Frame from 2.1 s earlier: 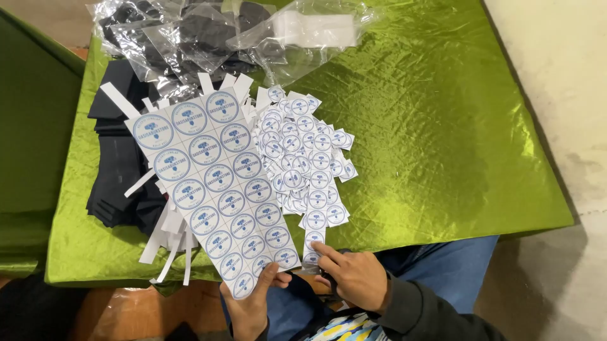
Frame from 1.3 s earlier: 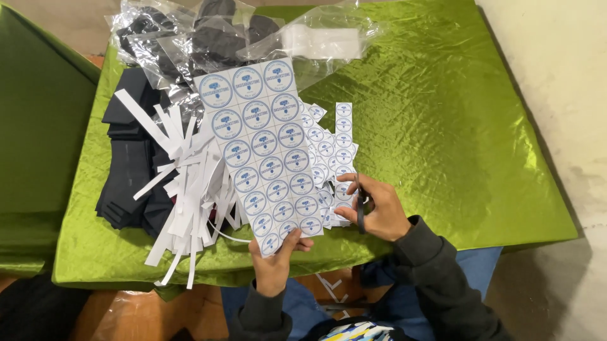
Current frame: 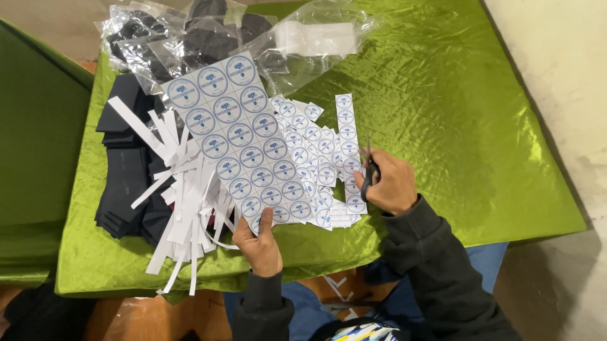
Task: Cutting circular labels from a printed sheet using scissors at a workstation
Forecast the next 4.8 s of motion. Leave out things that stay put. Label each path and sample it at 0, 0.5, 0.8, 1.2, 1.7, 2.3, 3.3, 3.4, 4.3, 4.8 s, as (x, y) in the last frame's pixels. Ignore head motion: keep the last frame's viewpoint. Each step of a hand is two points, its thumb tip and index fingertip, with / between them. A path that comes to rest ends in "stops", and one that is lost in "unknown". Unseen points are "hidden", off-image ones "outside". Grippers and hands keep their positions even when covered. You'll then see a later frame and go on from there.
printed sheet of round blue labels: (242, 147) (260, 144) (272, 140) (258, 140) (271, 148) (277, 151) (279, 154) (278, 154) (270, 159) (271, 161)
black-handled scissors: (368, 171) (380, 164) (380, 170) (342, 293) (338, 289) (333, 280) stops
left hand: (267, 205)/(254, 193) (273, 205)/(264, 191) (275, 202)/(275, 197) (278, 221)/(250, 209) (296, 231)/(256, 214) (301, 235)/(270, 217) (306, 244)/(273, 226) (307, 244)/(272, 226) (303, 245)/(266, 226) (305, 247)/(267, 228)
right hand: (355, 172)/(365, 165) (360, 164)/(371, 148) (354, 174)/(366, 160) (323, 299)/(319, 281) (317, 297)/(315, 269) (312, 290)/(312, 275) (315, 283)/(310, 269) (316, 284)/(311, 267) stops

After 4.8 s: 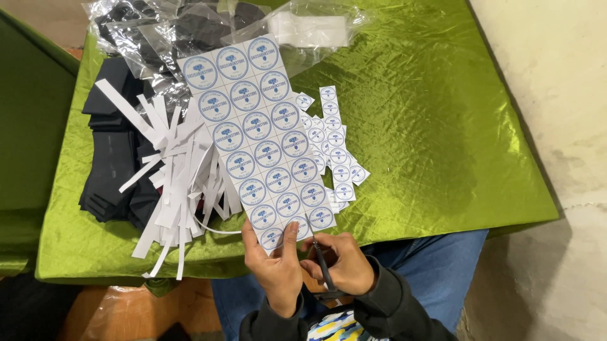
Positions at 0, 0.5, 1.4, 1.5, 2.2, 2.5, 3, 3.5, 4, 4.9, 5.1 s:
printed sheet of round blue labels: (262, 141) (263, 143) (274, 143) (272, 142) (267, 141) (290, 148) (299, 150) (281, 155) (289, 153) (282, 155) (277, 161)
black-handled scissors: (322, 260) (323, 260) (324, 258) (324, 261) (332, 269) (336, 260) (334, 249) (330, 248) stops
left hand: (294, 226)/(257, 208) (296, 228)/(261, 208) (297, 236)/(261, 216) (294, 236)/(257, 216) (291, 234)/(255, 214) (299, 235)/(266, 215) (306, 239)/(271, 216) (308, 240)/(271, 217) (304, 240)/(272, 217) (306, 240)/(298, 225) (298, 234)/(297, 232)
right hand: (304, 266)/(299, 250) (303, 262)/(303, 260) (308, 273)/(305, 260) (306, 279)/(304, 259) (315, 287)/(303, 228) (318, 280)/(302, 247) (318, 267)/(300, 238) (308, 260)/(296, 224) (307, 262)/(295, 226) (308, 256)/(300, 231) (305, 251)/(313, 242)

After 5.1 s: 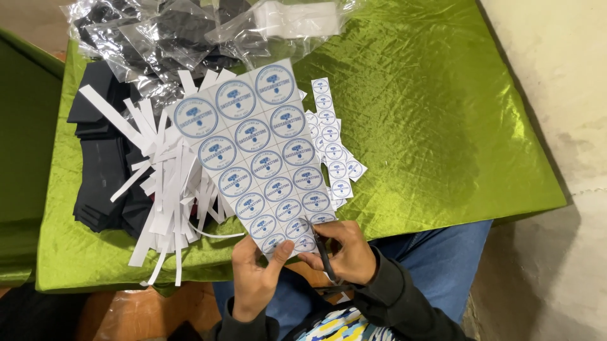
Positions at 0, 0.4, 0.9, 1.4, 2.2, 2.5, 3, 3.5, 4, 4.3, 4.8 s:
printed sheet of round blue labels: (266, 165) (291, 162) (287, 169) (289, 173) (289, 175) (287, 175) (288, 180) (287, 183) (290, 188) (292, 191) (292, 194)
left hand: (290, 241)/(290, 237) (287, 214)/(277, 235) (284, 217)/(271, 199) (284, 222)/(273, 204) (285, 223)/(277, 208) (285, 223)/(275, 207) (285, 225)/(275, 208) (288, 229)/(281, 217) (291, 233)/(288, 229) (291, 236)/(290, 231) (293, 240)/(294, 242)
right hand: (300, 257)/(308, 246) (309, 270)/(313, 256) (307, 278)/(295, 248) (308, 279)/(294, 237) (306, 276)/(292, 238) (304, 274)/(291, 238) (302, 272)/(301, 251) (303, 271)/(292, 237) (303, 267)/(292, 230) (301, 266)/(290, 230) (302, 264)/(294, 235)

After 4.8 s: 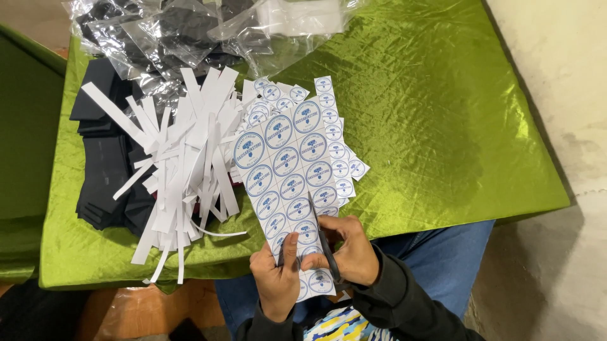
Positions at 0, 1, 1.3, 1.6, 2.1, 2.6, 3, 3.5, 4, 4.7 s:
printed sheet of round blue labels: (293, 194) (292, 200) (293, 202) (293, 207) (292, 211) (291, 215) (289, 222) (302, 233) (302, 236) (303, 240)
left hand: (294, 239)/(296, 242) (296, 246)/(296, 244) (295, 249)/(299, 246) (297, 253)/(299, 249) (299, 257)/(301, 252) (299, 262)/(299, 270) (271, 226)/(272, 207) (291, 222)/(284, 208) (293, 225)/(287, 214) (296, 230)/(291, 219)
right hand: (303, 265)/(296, 235) (300, 263)/(296, 236) (299, 263)/(304, 243) (301, 262)/(301, 239) (297, 262)/(291, 230) (294, 262)/(302, 243) (293, 271)/(291, 237) (302, 270)/(300, 241) (302, 267)/(293, 226) (300, 262)/(292, 225)

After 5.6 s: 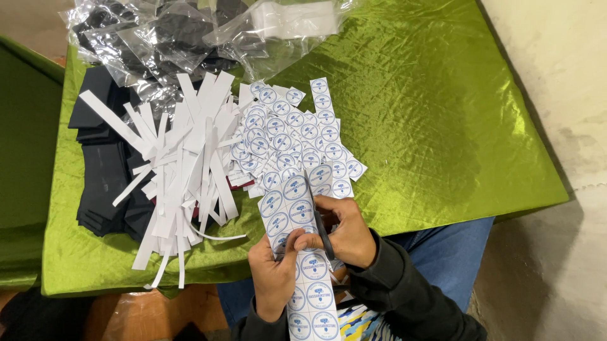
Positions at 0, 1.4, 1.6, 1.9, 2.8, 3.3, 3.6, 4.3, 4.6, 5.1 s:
printed sheet of round blue labels: (300, 244) (281, 183) (267, 186) (267, 185) (280, 179) (286, 182) (284, 185) (247, 143) (241, 140) (256, 138)
black-handled scissors: (320, 221) (319, 141) (337, 140) (347, 247) (354, 221) (357, 193) (325, 189) (324, 212) (318, 265) (313, 254)
single-column strip of labels: hidden (312, 178) (308, 175) (307, 175) (317, 151) (324, 135) stops
left hand: (299, 235)/(299, 227) (270, 164)/(272, 186) (255, 173)/(256, 191) (254, 175)/(258, 188) (270, 176)/(272, 189) (273, 176)/(275, 194) (272, 176)/(276, 195) (257, 179)/(245, 172) (251, 183)/(258, 210) (257, 189)/(265, 216)
right hand: (297, 246)/(292, 211) (299, 141)/(299, 133) (311, 151)/(317, 139) (343, 256)/(324, 225) (350, 226)/(348, 210) (344, 204)/(357, 191) (300, 199)/(307, 182) (301, 228)/(306, 215) (297, 273)/(301, 263) (294, 273)/(293, 256)

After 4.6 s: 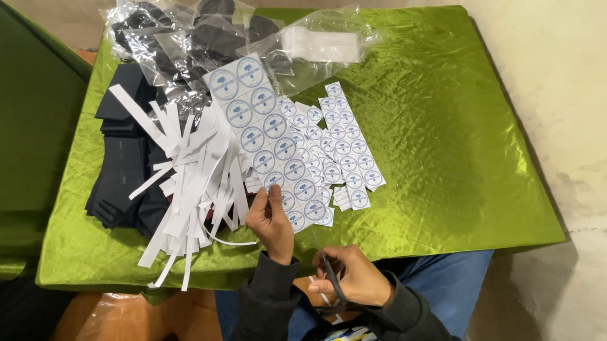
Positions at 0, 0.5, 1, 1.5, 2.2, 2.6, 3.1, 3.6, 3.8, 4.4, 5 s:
printed sheet of round blue labels: (269, 147) (287, 147) (290, 148) (294, 153) (301, 154) (301, 155) (299, 154) (294, 154) (292, 156) (284, 157) (290, 157)
black-handled scissors: (332, 278) (328, 266) (330, 266) (336, 274) (337, 275) (336, 271) (333, 270) (332, 266) (333, 265) (336, 271) (350, 277)
left hand: (274, 189)/(277, 216) (281, 196)/(284, 222) (283, 197)/(286, 226) (288, 202)/(292, 230) (294, 204)/(298, 231) (294, 205)/(299, 230) (293, 206)/(297, 232) (290, 206)/(295, 231) (289, 206)/(293, 233) (288, 209)/(287, 236) (290, 212)/(290, 238)
right hand: (313, 282)/(313, 274) (311, 282)/(307, 266) (312, 282)/(310, 267) (317, 288)/(307, 265) (319, 287)/(307, 270) (319, 287)/(314, 271) (317, 289)/(318, 276) (317, 287)/(318, 274) (318, 287)/(318, 273) (321, 295)/(314, 273) (332, 299)/(315, 247)

